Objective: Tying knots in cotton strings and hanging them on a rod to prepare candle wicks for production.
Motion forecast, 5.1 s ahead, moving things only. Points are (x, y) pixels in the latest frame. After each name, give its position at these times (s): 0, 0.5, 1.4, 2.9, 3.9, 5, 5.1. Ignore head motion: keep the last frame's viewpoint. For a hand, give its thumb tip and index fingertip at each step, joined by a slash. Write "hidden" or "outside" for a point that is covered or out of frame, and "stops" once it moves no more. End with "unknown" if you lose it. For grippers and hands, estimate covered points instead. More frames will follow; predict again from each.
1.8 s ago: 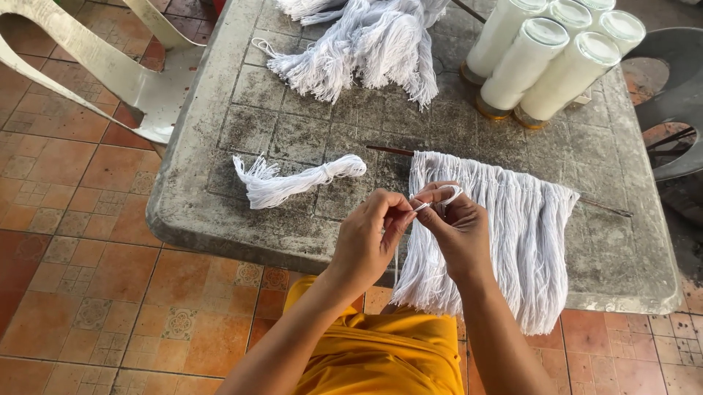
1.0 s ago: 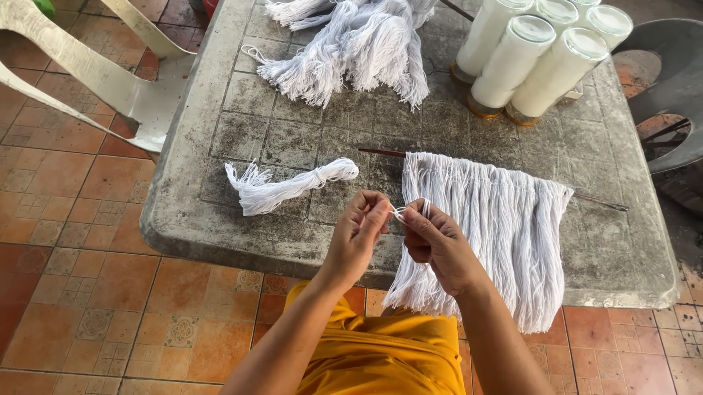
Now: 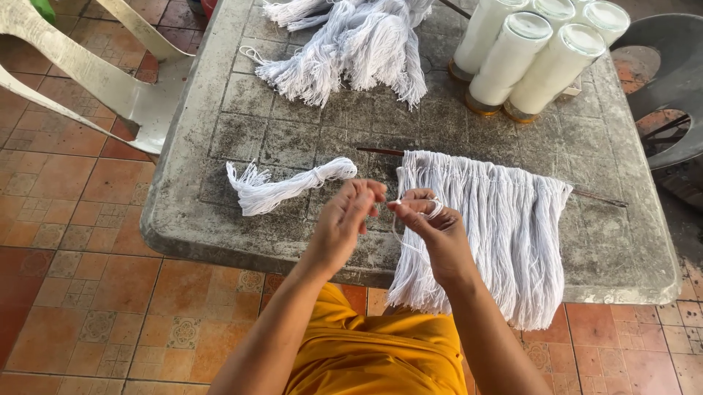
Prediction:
bunch of knotted white cotton strings: (422, 208) (422, 208) (411, 221) (437, 210) (376, 213) (406, 250) (399, 238)
left hand: (373, 197)/(384, 197) (387, 212)/(390, 214) (366, 199)/(371, 200) (388, 244)/(390, 255) (326, 193)/(325, 178) (336, 185)/(346, 166) (371, 199)/(394, 188)
right hand: (393, 210)/(390, 214) (401, 208)/(403, 205) (393, 229)/(395, 231) (472, 183)/(453, 170) (393, 194)/(379, 194) (416, 246)/(413, 251) (402, 218)/(402, 219)

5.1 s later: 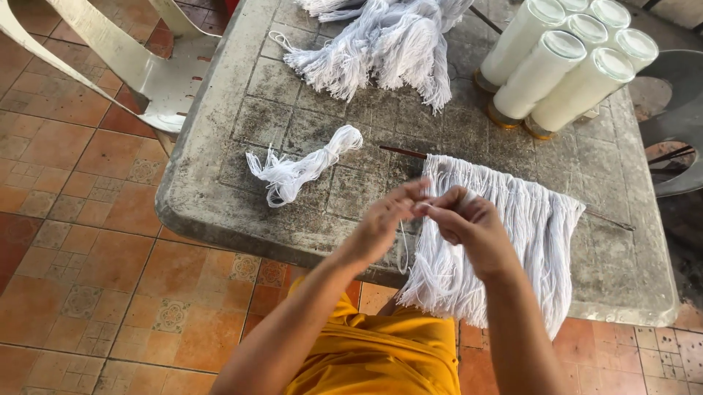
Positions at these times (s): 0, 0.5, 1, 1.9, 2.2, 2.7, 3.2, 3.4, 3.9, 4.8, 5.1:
bunch of knotted white cotton strings: (431, 236) (469, 243) (461, 240) (434, 222) (424, 222) (424, 224) (426, 222) (461, 208) (459, 209) (481, 218) (479, 210)
left hand: (406, 195)/(428, 187) (342, 210)/(349, 201) (342, 229)/(334, 211) (369, 219)/(367, 210) (387, 217)/(387, 212) (388, 217)/(388, 215) (393, 208)/(396, 204) (400, 225)/(411, 219) (389, 209)/(389, 211) (436, 214)/(438, 213) (446, 245)/(448, 246)
right hand: (436, 217)/(435, 217) (481, 205)/(489, 210) (473, 202)/(485, 205) (396, 223)/(396, 222) (388, 229)/(391, 228) (386, 232)/(389, 228) (385, 231)/(387, 229) (423, 207)/(426, 207) (425, 217)/(434, 213) (439, 222)/(442, 217) (449, 210)/(454, 212)

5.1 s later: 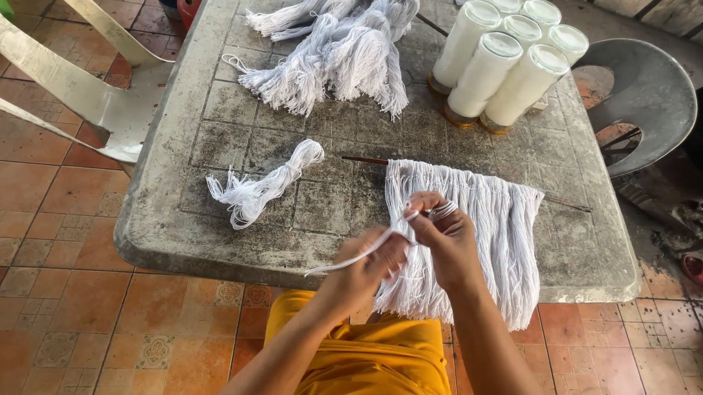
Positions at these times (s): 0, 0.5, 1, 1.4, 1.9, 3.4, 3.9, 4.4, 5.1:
bunch of knotted white cotton strings: (431, 215) (432, 219) (436, 218) (423, 220) (412, 230) (402, 230) (420, 229) (422, 221) (354, 166)
left hand: (402, 253)/(406, 253) (397, 227)/(393, 225) (405, 225)/(410, 220) (395, 221)/(394, 225) (381, 221)/(377, 216) (374, 230)/(369, 218) (411, 241)/(405, 235) (385, 241)/(390, 255) (305, 196)/(301, 187)
right hand: (403, 217)/(409, 219) (401, 224)/(407, 224) (413, 224)/(410, 228) (409, 220)/(405, 224) (397, 227)/(395, 229) (392, 242)/(394, 247) (441, 207)/(401, 203) (459, 192)/(441, 174) (330, 180)/(333, 176)

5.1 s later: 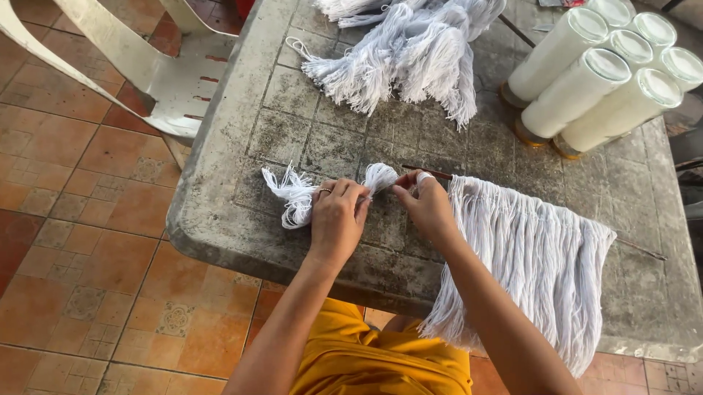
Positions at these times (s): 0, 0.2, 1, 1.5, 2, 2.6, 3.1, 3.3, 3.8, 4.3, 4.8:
bunch of knotted white cotton strings: (424, 180) (419, 174) (577, 294) (587, 278) (446, 236) (448, 242) (472, 257) (483, 257) (500, 254) (480, 265) (477, 269)
small tied bundle of white string: (323, 192) (323, 190) (325, 199) (341, 201) stops
left hand: (368, 205)/(366, 196) (369, 203)/(367, 195) (387, 202)/(386, 183) (388, 238)/(394, 231) (395, 258)/(393, 253) (398, 239)/(392, 236) (444, 270)/(439, 275) (442, 276)/(440, 277) (426, 273)/(424, 272) (453, 270)/(453, 281) (453, 273)/(445, 288)
right hand: (396, 191)/(398, 187) (390, 180)/(395, 182) (539, 315)/(540, 309) (571, 254)/(575, 246) (423, 255)/(428, 246) (424, 256)/(430, 258) (448, 255)/(437, 258) (454, 249)/(445, 252) (481, 240)/(463, 233) (456, 263)/(441, 250) (450, 269)/(435, 260)

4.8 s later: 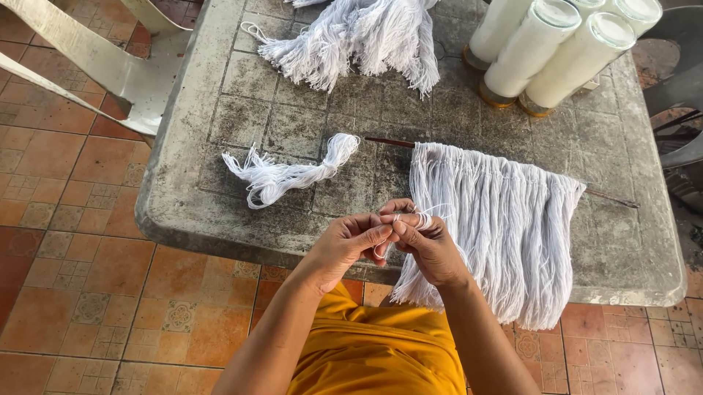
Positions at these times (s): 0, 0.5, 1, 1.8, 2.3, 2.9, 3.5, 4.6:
bunch of knotted white cotton strings: (420, 222) (493, 207) (488, 221) (408, 185) (432, 211) (453, 215) (451, 214) (448, 211)
left hand: (392, 226)/(387, 242) (307, 198)/(314, 216) (297, 179)/(293, 179) (344, 210)/(338, 197) (383, 215)/(379, 199) (426, 227)/(411, 220) (418, 217)/(415, 216) (410, 218)/(409, 218)
right hand: (393, 225)/(380, 218) (523, 176)/(515, 174) (464, 225)/(457, 227) (364, 196)/(364, 190) (393, 215)/(397, 213) (414, 207)/(419, 208) (430, 213)/(424, 220) (413, 223)/(412, 220)

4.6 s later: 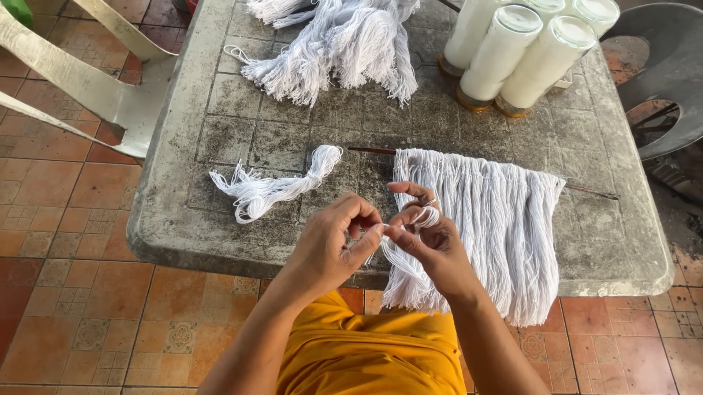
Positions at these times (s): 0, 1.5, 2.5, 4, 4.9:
bunch of knotted white cotton strings: (417, 221) (410, 217) (389, 217) (483, 248) (471, 239)
left hand: (381, 229)/(381, 230) (334, 234)/(338, 220) (320, 192)/(320, 184) (377, 284)/(373, 281) (290, 212)/(291, 200)
right hand: (385, 234)/(386, 232) (459, 166)/(423, 169) (356, 183)/(357, 181) (476, 204)/(478, 200) (472, 196)/(469, 190)

